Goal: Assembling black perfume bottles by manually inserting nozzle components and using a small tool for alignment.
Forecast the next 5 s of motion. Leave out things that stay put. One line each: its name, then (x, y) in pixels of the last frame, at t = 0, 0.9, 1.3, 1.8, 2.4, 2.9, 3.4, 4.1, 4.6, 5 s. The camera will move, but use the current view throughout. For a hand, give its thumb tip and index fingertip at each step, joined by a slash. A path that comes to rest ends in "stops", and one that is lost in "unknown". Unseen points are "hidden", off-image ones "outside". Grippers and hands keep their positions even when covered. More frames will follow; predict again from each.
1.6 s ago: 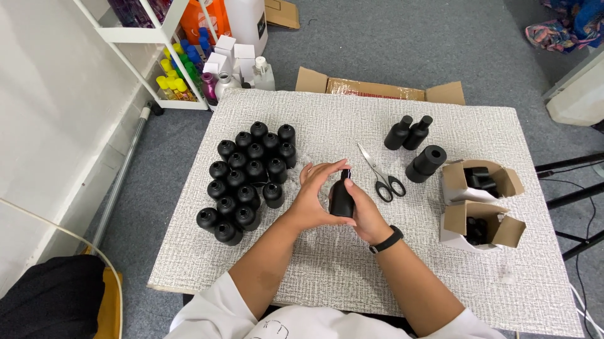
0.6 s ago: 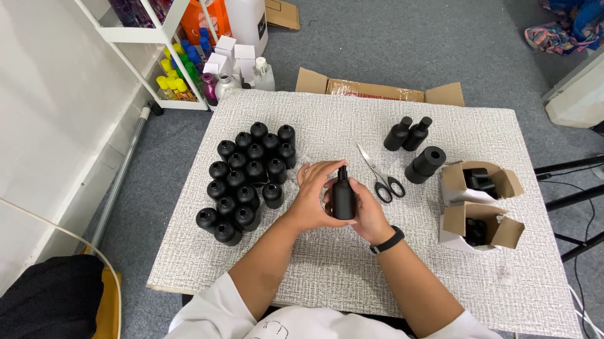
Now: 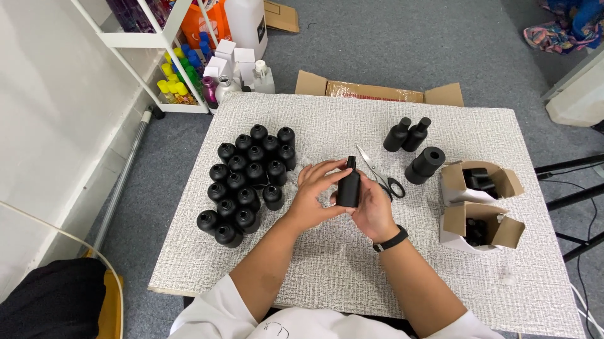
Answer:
black perfume bottle: (348, 187) (347, 186) (350, 188) (351, 189) (351, 187) (348, 184) (337, 176) (338, 175) (339, 176) (331, 182)
left hand: (351, 209)/(351, 169) (347, 209)/(345, 168) (349, 210)/(348, 170) (349, 209)/(345, 168) (350, 207)/(339, 165) (349, 201)/(346, 169) (343, 193)/(329, 157) (344, 195)/(329, 156) (342, 203)/(331, 153) (342, 201)/(333, 157)
right hand: (364, 176)/(343, 172) (352, 179)/(352, 170) (363, 175)/(348, 172) (363, 173)/(347, 171) (372, 169)/(342, 165) (367, 171)/(348, 158) (341, 185)/(340, 160) (354, 180)/(348, 158) (339, 186)/(347, 163) (346, 185)/(345, 174)

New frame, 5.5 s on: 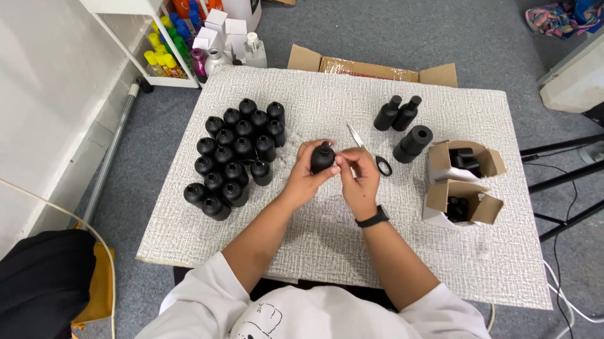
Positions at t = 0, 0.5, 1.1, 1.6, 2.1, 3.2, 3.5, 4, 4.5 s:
black perfume bottle: (323, 158) (357, 196) (362, 207) (362, 206) (340, 177) (314, 153) (307, 154) stops
black bottle cap: hidden hidden hidden hidden (440, 148) (349, 146) (338, 154) stops
left hand: (343, 172)/(332, 145) (368, 212)/(361, 185) (371, 223)/(368, 198) (371, 223)/(367, 197) (343, 173)/(350, 160) (330, 162)/(313, 142) (319, 155)/(309, 144) (318, 150)/(310, 146) (314, 145)/(306, 144)
right hand: (339, 156)/(337, 155) (372, 172)/(373, 166) (476, 160)/(471, 160) (465, 163)/(466, 156) (440, 153)/(438, 139) (352, 150)/(355, 137) (341, 160)/(343, 144) (337, 163)/(339, 153) (336, 159)/(338, 149)

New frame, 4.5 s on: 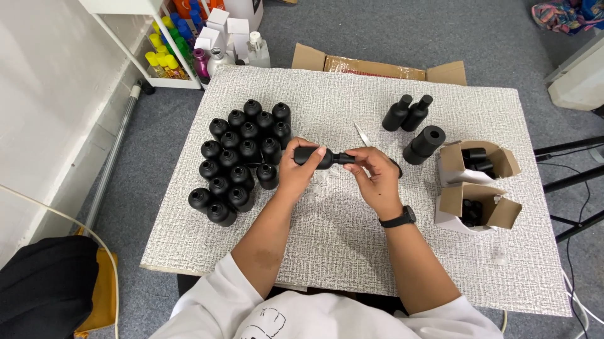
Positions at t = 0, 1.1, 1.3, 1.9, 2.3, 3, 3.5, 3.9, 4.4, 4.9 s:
black perfume bottle: (313, 156) (318, 158) (321, 159) (330, 162) (331, 154) (350, 161) (348, 165) stops
black bottle cap: (347, 158) (348, 160) (349, 160) (355, 163) (354, 146) (368, 139) (365, 141) (352, 138) stops
left hand: (323, 146)/(315, 146) (328, 145)/(319, 147) (333, 149)/(322, 150) (341, 157)/(330, 153) (311, 143)/(323, 143) (345, 183)/(343, 143) (340, 185)/(343, 147) (340, 189)/(342, 148) (348, 193)/(346, 145) (337, 170)/(345, 144)
right hand: (347, 162)/(349, 151) (345, 161)/(344, 156) (346, 161)/(345, 159) (362, 152)/(355, 170) (330, 171)/(359, 139) (331, 178)/(376, 130) (329, 184)/(369, 133) (329, 185)/(363, 130) stops

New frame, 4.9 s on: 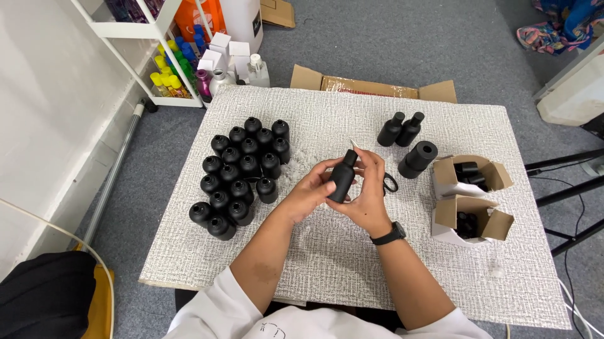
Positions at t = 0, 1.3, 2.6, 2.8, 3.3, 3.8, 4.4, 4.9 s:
black perfume bottle: (341, 181) (328, 194) (338, 185) (344, 176) (358, 160) (344, 162) (341, 160) (339, 161)
black bottle cap: (350, 157) (337, 169) hidden hidden (339, 176) (319, 161) (316, 158) (314, 154)
left hand: (334, 184)/(341, 160) (327, 167)/(345, 179) (355, 193)/(351, 176) (354, 193)/(353, 169) (340, 178)/(342, 155) (310, 156)/(316, 152) (321, 162)/(321, 149) (320, 161)/(315, 146)
right hand: (326, 197)/(356, 147) (314, 211)/(337, 160) (346, 178)/(341, 161) (343, 180)/(350, 154) (336, 184)/(375, 150) (353, 168)/(361, 150) (348, 171)/(361, 148) (351, 168)/(356, 151)

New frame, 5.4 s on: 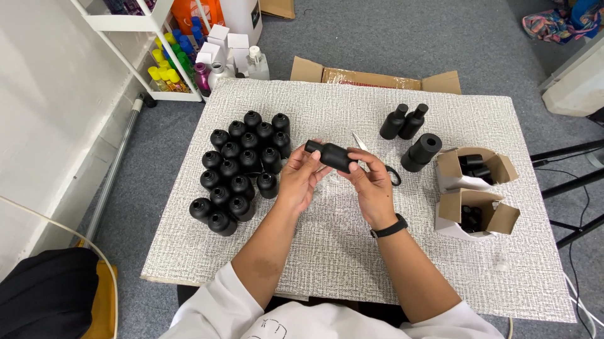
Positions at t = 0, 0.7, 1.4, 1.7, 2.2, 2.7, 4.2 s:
black bottle cap: (312, 147) (306, 144) (309, 143) (309, 142) (310, 146) (318, 141) (334, 144)
left hand: (318, 153)/(317, 144) (312, 151)/(313, 140) (314, 152)/(316, 139) (312, 152)/(315, 139) (317, 152)/(316, 138) (313, 150)/(316, 145) (340, 173)/(336, 154)
right hand: (352, 162)/(350, 154) (338, 173)/(346, 149) (343, 169)/(353, 149) (339, 173)/(349, 150) (348, 166)/(346, 161) (322, 190)/(336, 155) (347, 168)/(351, 150)

